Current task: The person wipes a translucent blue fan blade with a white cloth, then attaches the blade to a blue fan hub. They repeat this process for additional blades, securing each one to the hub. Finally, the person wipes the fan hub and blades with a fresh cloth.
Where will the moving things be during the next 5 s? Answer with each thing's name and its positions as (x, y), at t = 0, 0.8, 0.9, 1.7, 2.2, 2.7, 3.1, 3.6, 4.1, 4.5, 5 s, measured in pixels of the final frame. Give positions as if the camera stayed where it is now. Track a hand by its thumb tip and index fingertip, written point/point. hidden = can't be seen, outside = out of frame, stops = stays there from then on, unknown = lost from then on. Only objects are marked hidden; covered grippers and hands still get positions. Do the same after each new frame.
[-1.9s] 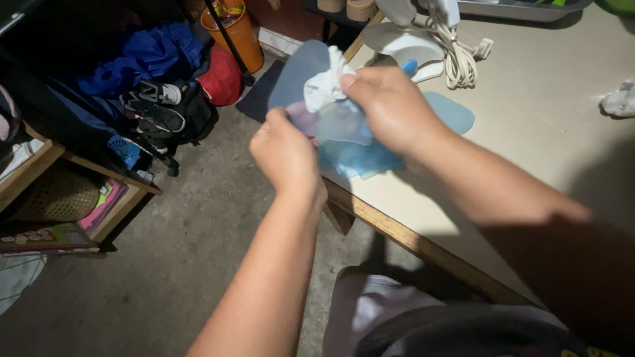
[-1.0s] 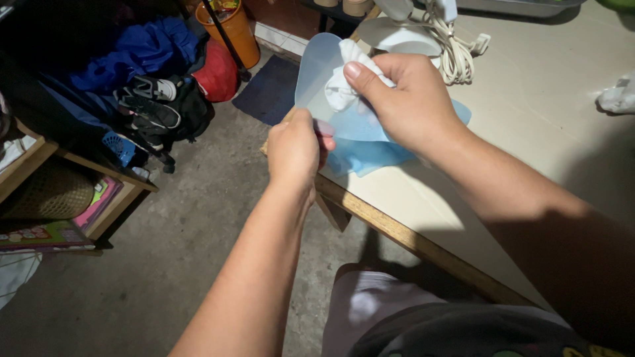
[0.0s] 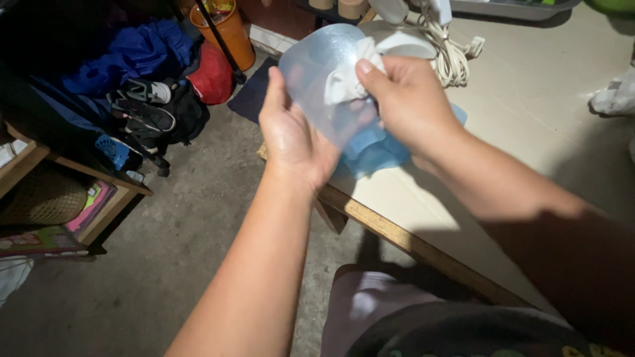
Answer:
white cloth: (349, 77) (298, 72) (298, 62) (260, 118) (264, 134) (307, 96) (309, 82) (306, 95) (325, 124) (466, 43) (421, 65)
translucent blue fan blade: (325, 84) (325, 120) (324, 115) (261, 82) (266, 84) (296, 103) (335, 128) (333, 135) (313, 110) (388, 73) (416, 84)
left hand: (270, 70)/(339, 59) (275, 66)/(329, 57) (271, 60)/(319, 45) (211, 69)/(254, 50) (204, 67)/(259, 42) (250, 66)/(286, 58) (288, 74)/(338, 63) (282, 69)/(335, 61) (274, 90)/(310, 85) (352, 75)/(362, 73) (411, 57)/(423, 67)
right hand: (360, 68)/(350, 90) (308, 71)/(303, 60) (302, 62)/(297, 51) (277, 123)/(262, 112) (284, 136)/(267, 126) (323, 100)/(305, 92) (318, 79)/(307, 69) (307, 88)/(296, 81) (343, 141)/(317, 117) (437, 54)/(442, 36) (431, 67)/(428, 56)

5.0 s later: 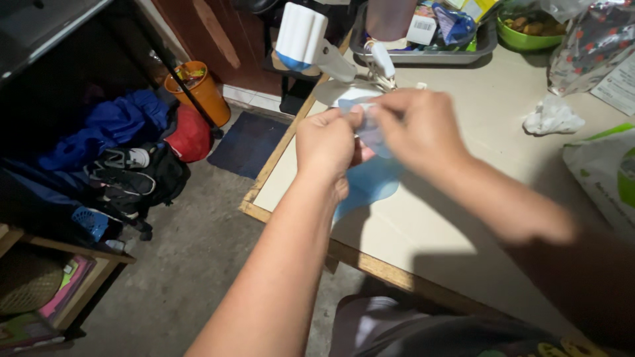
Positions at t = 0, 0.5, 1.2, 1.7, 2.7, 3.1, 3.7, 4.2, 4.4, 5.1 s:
white cloth: (369, 111) (455, 124) (503, 143) stops
white fan with blue hub: (334, 62) (334, 62) (334, 62) (334, 62) (281, 104) (275, 121) (280, 117) (269, 119) stops
translucent blue fan blade: (367, 127) (332, 103) (398, 147) (419, 145) (438, 168) (323, 17) outside (333, 6) outside outside
translucent blue fan blade: (369, 183) (369, 183) (369, 183) (396, 165) (454, 184) (446, 179) stops
left hand: (359, 106)/(370, 113) (293, 96)/(303, 99) (327, 187)/(293, 164) (350, 146)/(333, 143) (277, 76)/(286, 81) (270, 87)/(269, 100) (236, 76)/(248, 73) (227, 20)/(208, 34) (201, 12)/(182, 16) (191, 14)/(186, 21)
right hand: (377, 112)/(373, 104) (464, 126)/(460, 111) (417, 141)/(404, 141) (438, 108)/(421, 119) (388, 126)/(383, 152) (341, 15)/(323, 20) outside/(296, 3) outside outside outside

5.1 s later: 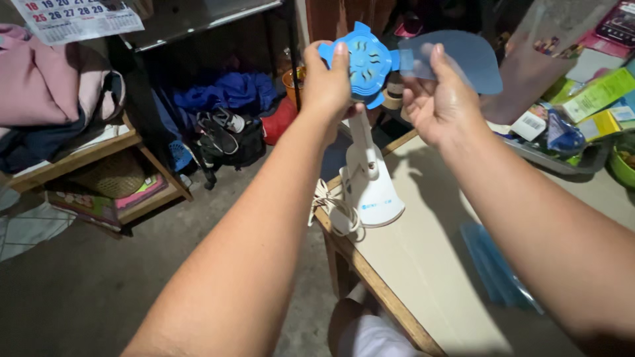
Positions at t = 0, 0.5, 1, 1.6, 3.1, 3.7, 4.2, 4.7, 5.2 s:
white fan with blue hub: (363, 144) (366, 148) (376, 145) (378, 149) (375, 150) (373, 151) (370, 151) stops
translucent blue fan blade: (451, 60) (448, 45) (457, 48) (463, 27) (436, 104) (451, 97) (445, 95) (450, 80) (428, 85)
left hand: (342, 44)/(334, 46) (334, 43)/(331, 54) (407, 38)/(395, 27) (401, 32)/(392, 37) (376, 104)/(379, 51) (372, 103)/(382, 58) (372, 105)/(385, 59) (365, 63)/outside (334, 33)/(320, 38)
right hand: (437, 47)/(425, 49) (432, 32)/(417, 42) (442, 34)/(425, 51) (517, 1)/(485, 18) (417, 64)/(420, 58) (409, 59)/(407, 54) (400, 64)/(402, 56) (440, 62)/(443, 36) (405, 70)/(410, 54)

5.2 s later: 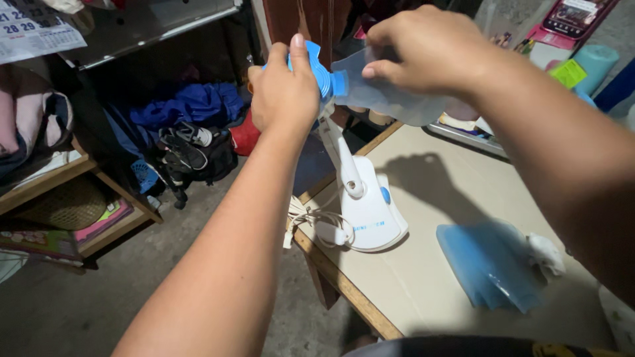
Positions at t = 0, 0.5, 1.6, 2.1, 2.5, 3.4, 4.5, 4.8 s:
white fan with blue hub: (343, 157) (341, 156) (358, 142) (352, 136) (350, 140) (375, 138) stops
translucent blue fan blade: (397, 89) (391, 81) (381, 154) (383, 131) (391, 142) (420, 150) stops
left hand: (298, 41)/(284, 46) (291, 40)/(280, 43) (351, 97)/(294, 64) (363, 47)/(295, 24) (367, 57)/(322, 26) (398, 55)/(360, 19) (400, 47)/(368, 15) (394, 59)/(365, 18)
right hand: (373, 76)/(377, 60) (367, 66)/(368, 56) (371, 121)/(372, 123) (385, 95)/(379, 101) (391, 112)/(387, 110) (436, 211)/(418, 205) (434, 132)/(426, 121) (438, 127)/(428, 118)

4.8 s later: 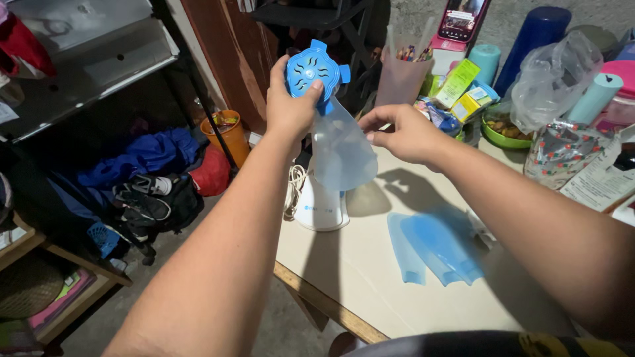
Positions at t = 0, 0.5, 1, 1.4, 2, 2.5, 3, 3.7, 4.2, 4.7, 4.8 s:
white fan with blue hub: (322, 154) (321, 149) (318, 152) (318, 152) (318, 152) (310, 156) (298, 167) stops
translucent blue fan blade: (405, 248) (405, 248) (402, 251) (405, 208) (394, 94) (376, 102) (347, 114) (344, 127) (349, 114) stops
left hand: (318, 87)/(286, 58) (320, 118)/(278, 86) (391, 240)/(376, 241) (396, 206)/(392, 200) (294, 115)/(270, 99) (330, 101)/(276, 70) (298, 114)/(246, 86) (297, 121)/(251, 90) (299, 122)/(258, 89) stops
right hand: (368, 137)/(360, 131) (375, 152)/(366, 145) (402, 208)/(393, 205) (412, 200)/(392, 193) (427, 102)/(425, 92) (390, 97)/(386, 83) (352, 103)/(346, 92) (341, 104)/(338, 103) (339, 91)/(338, 89) (332, 87)/(332, 86) (330, 85)/(330, 86)

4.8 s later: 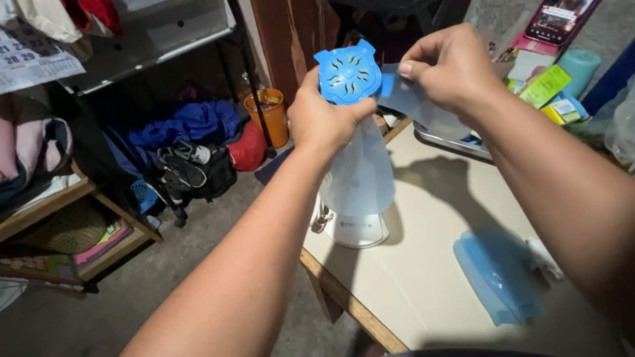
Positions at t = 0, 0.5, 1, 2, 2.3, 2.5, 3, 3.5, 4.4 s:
translucent blue fan blade: (425, 102) (437, 99) (450, 97) (435, 90) stops
translucent blue fan blade: (496, 275) (496, 275) (496, 275) (520, 275) (526, 264) (512, 249) (493, 224) (504, 225) (458, 86)
translucent blue fan blade: hidden hidden hidden hidden (517, 268) (503, 252) (481, 229) (450, 262) (450, 262)
left hand: (370, 105)/(331, 67) (345, 77)/(302, 59) (377, 86)/(378, 82) (472, 249)/(454, 235) (450, 234)/(447, 228) (454, 210)/(445, 217) (457, 210)/(453, 214) (468, 192)/(471, 199) (413, 56)/(408, 54)
right hand: (406, 71)/(405, 71) (439, 50)/(433, 50) (480, 65)/(470, 60) (488, 256)/(493, 217) (489, 228)/(486, 208) (493, 202)/(489, 193) (498, 186)/(502, 192) (503, 156)/(508, 178) (448, 43)/(440, 38)

